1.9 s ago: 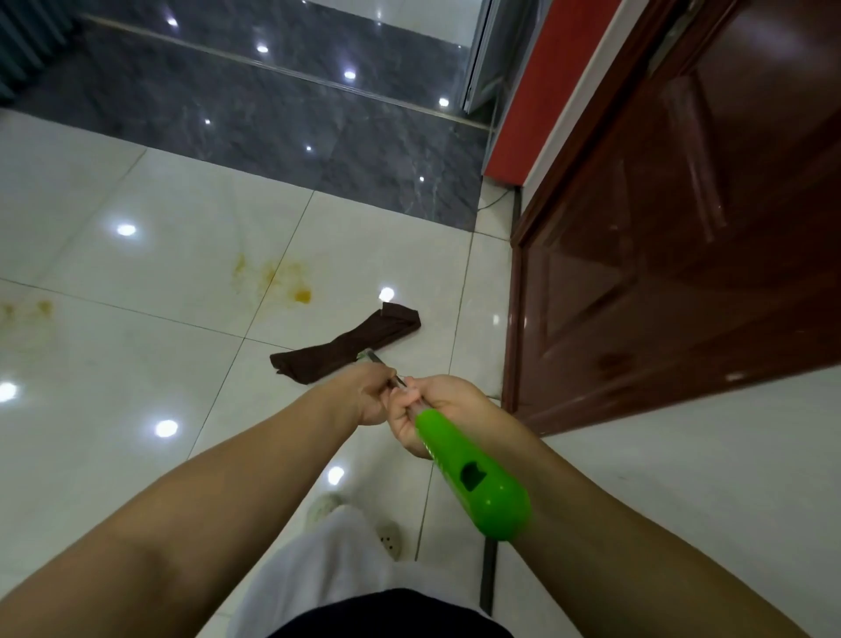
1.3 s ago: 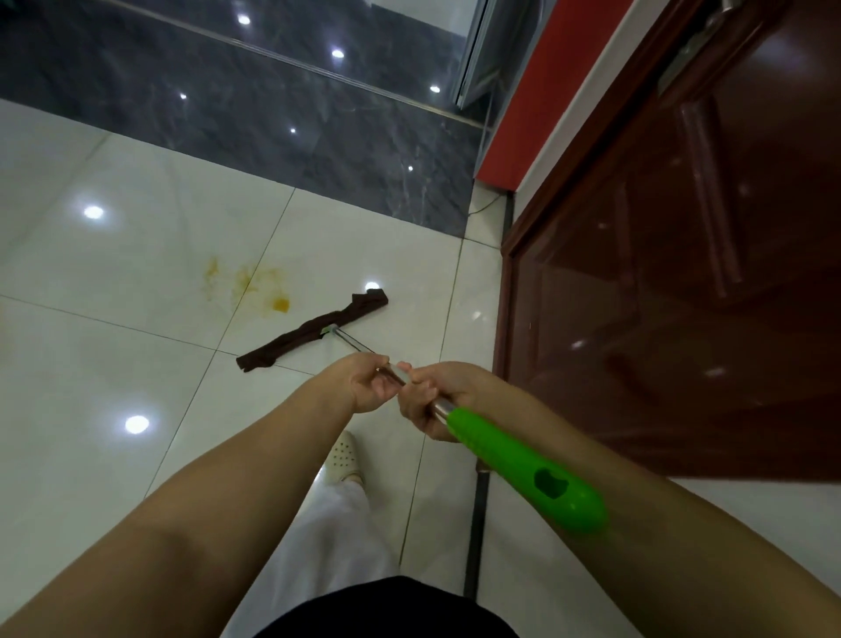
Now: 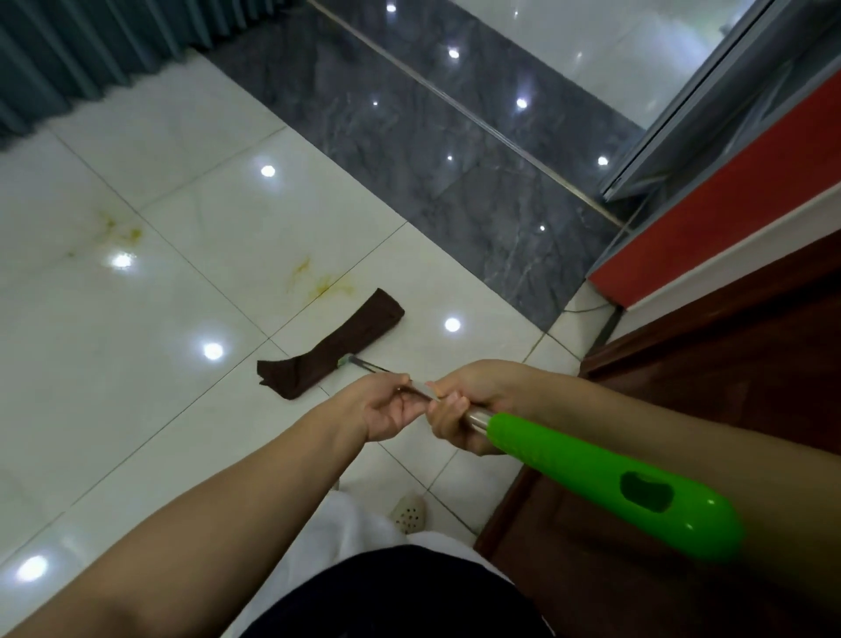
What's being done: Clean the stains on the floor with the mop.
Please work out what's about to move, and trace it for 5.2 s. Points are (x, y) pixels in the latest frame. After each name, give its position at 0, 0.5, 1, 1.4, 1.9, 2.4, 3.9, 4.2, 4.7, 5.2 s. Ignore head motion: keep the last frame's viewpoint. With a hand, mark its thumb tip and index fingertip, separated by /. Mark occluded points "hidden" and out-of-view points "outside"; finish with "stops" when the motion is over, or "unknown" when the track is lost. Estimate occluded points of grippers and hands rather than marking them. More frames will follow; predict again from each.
flat mop with green grip and brown cloth: (418, 388) (386, 362) (359, 261) (317, 188) (298, 166) (348, 168) (484, 142) (447, 154) (361, 121) (332, 157)
left hand: (409, 382)/(425, 390) (387, 363)/(393, 365) (353, 270)/(361, 270) (315, 201)/(318, 198) (302, 179)/(302, 173) (344, 184)/(342, 178) (460, 165)/(470, 157) (430, 174)/(437, 164) (348, 147)/(355, 133) (319, 182)/(327, 169)
right hand: (427, 404)/(441, 396) (395, 380)/(405, 374) (357, 258)/(363, 237) (321, 181)/(320, 162) (307, 165)/(292, 148) (369, 164)/(350, 148) (511, 128)/(515, 108) (471, 140)/(455, 128) (382, 106)/(364, 98) (350, 143)/(332, 142)

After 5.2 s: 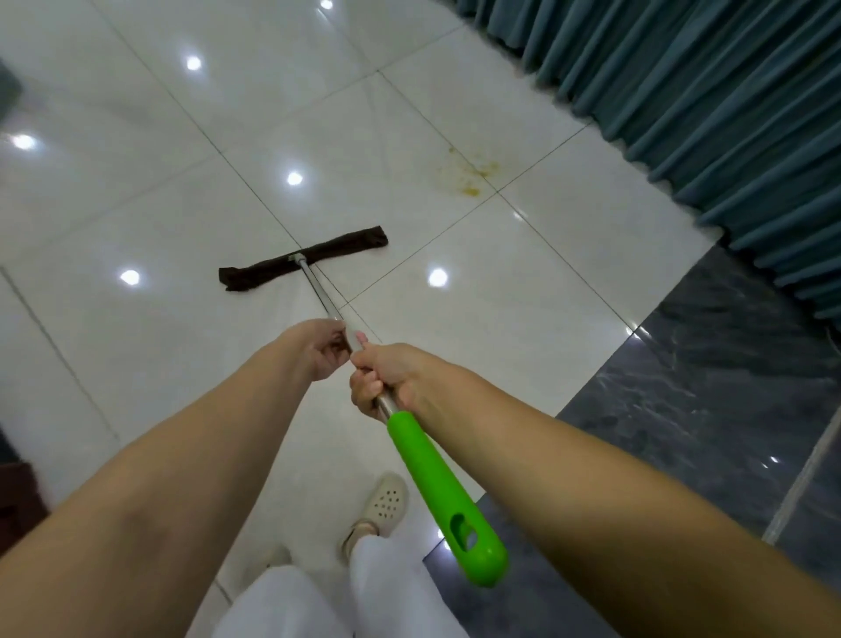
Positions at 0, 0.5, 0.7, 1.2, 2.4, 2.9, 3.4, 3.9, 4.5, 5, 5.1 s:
flat mop with green grip and brown cloth: (352, 341) (326, 496) (330, 619) outside outside outside outside outside (656, 618) (696, 540) (697, 520)
left hand: (341, 327)/(342, 335) (318, 458)/(323, 477) (326, 562)/(332, 585) outside outside outside outside outside (638, 591)/(664, 617) (654, 506)/(677, 522) (655, 484)/(679, 500)
right hand: (350, 365)/(348, 336) (321, 542)/(315, 511) outside outside outside outside outside outside outside/(650, 611) (720, 593)/(751, 590) (719, 573)/(747, 568)

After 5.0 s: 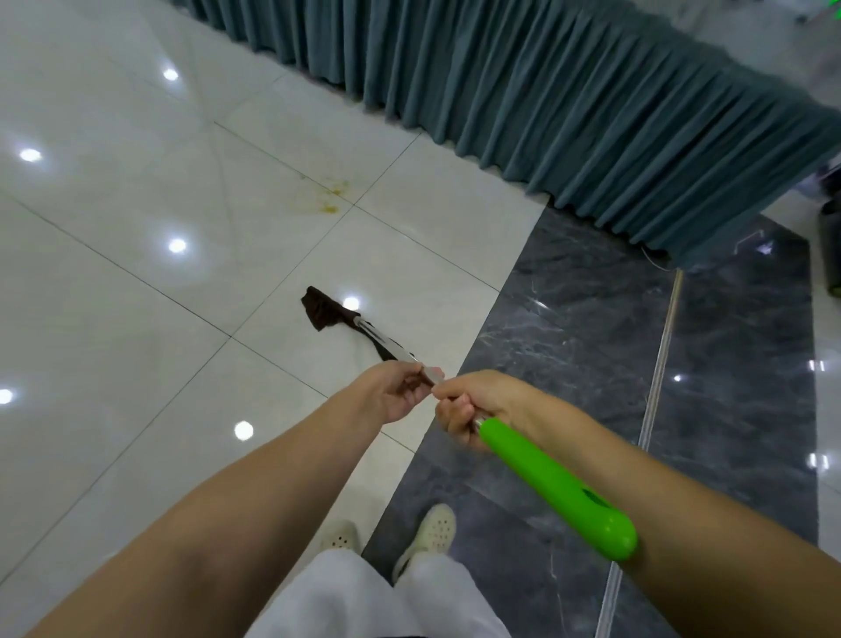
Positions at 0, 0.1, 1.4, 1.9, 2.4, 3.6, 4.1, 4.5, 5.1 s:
flat mop with green grip and brown cloth: (428, 376) (430, 364) (432, 143) (402, 76) (457, 63) (401, 8) outside (431, 2) (544, 6)
left hand: (420, 373)/(426, 374) (420, 359)/(429, 360) (424, 156)/(434, 150) (393, 85)/(403, 79) (446, 78)/(453, 67) (385, 31)/(393, 25) (357, 11)/(363, 18) (415, 22)/(425, 17) (521, 32)/(529, 27)
right hand: (432, 398)/(440, 384) (433, 387)/(439, 372) (440, 153)/(433, 139) (407, 83)/(396, 76) (467, 65)/(468, 56) outside outside outside outside

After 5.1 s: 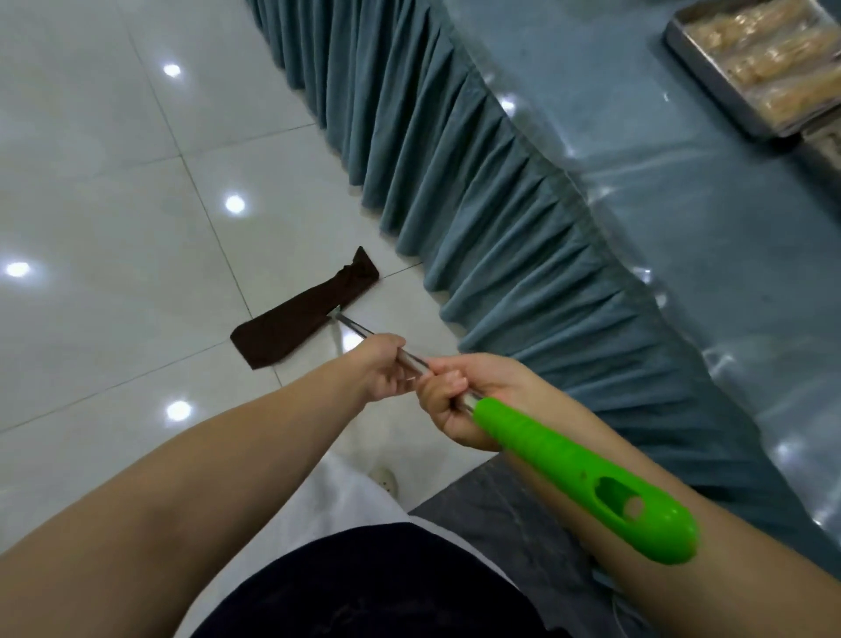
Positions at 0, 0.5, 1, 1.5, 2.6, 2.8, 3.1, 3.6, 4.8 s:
flat mop with green grip and brown cloth: (413, 363) (323, 374) (61, 377) (81, 362) (403, 301) (357, 255) (263, 177) (201, 86) outside
left hand: (401, 345)/(408, 353) (337, 356)/(336, 360) (86, 359)/(87, 361) (88, 347)/(94, 350) (389, 292)/(386, 290) (346, 255)/(347, 253) (263, 178)/(274, 190) (210, 104)/(214, 105) (142, 22)/(144, 6)
right hand: (418, 363)/(426, 368) (313, 387)/(312, 378) outside (36, 351)/(14, 356) (417, 297)/(430, 291) (365, 249)/(378, 241) (246, 146)/(248, 128) (173, 34)/(182, 32) outside

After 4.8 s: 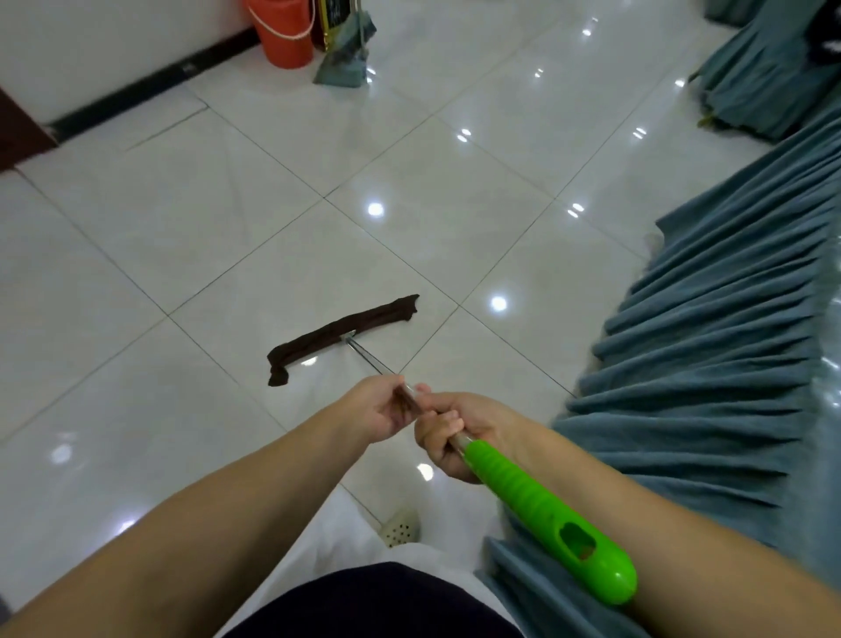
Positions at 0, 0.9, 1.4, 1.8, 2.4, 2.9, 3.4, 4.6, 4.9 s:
flat mop with green grip and brown cloth: (410, 397) (268, 190) (261, 144) (291, 104) (337, 110) (358, 147) (349, 161) (361, 28) outside
left hand: (406, 383)/(411, 390) (290, 206)/(288, 202) (281, 152)/(295, 164) (283, 131)/(289, 132) (340, 131)/(341, 123) (371, 172)/(373, 173) (365, 183)/(364, 181) (357, 53)/(362, 50) (341, 16)/(346, 11)
right hand: (409, 401)/(425, 398) (248, 167)/(254, 153) (234, 108)/(239, 100) (286, 86)/(287, 81) (335, 92)/(334, 84) (345, 101)/(340, 105) (341, 136)/(335, 122) (361, 9)/outside outside

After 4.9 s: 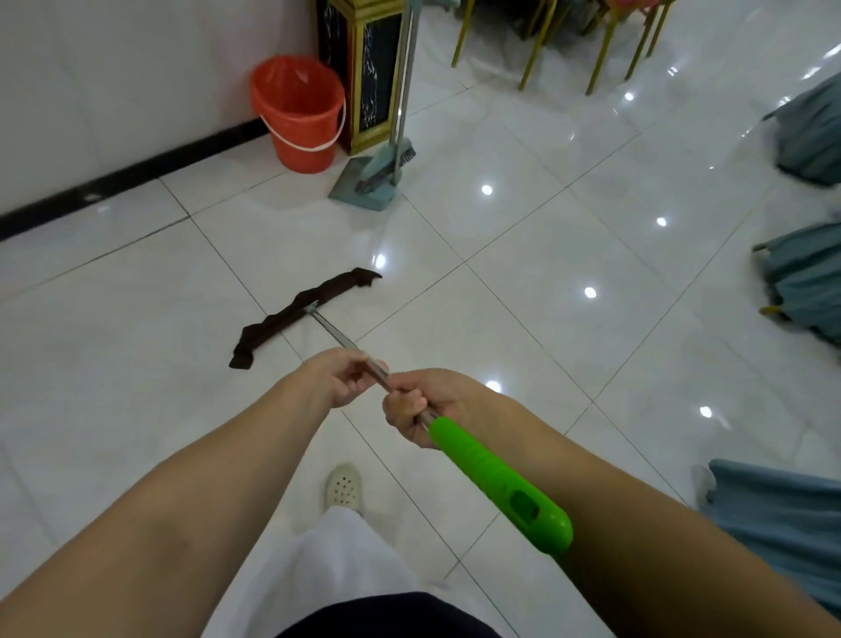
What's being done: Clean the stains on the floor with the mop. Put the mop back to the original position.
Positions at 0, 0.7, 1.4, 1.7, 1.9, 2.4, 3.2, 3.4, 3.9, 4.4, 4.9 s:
flat mop with green grip and brown cloth: (378, 375) (399, 360) (513, 440) (481, 483) (402, 495) (122, 495) (22, 217) (3, 165) outside outside outside
left hand: (363, 361)/(372, 366) (378, 353)/(390, 357) (489, 443)/(504, 444) (437, 463)/(448, 466) (371, 467)/(382, 470) (155, 473)/(144, 482) (40, 238)/(36, 228) (23, 191)/(25, 181) outside outside outside
right hand: (383, 385)/(392, 381) (415, 377)/(420, 361) unknown

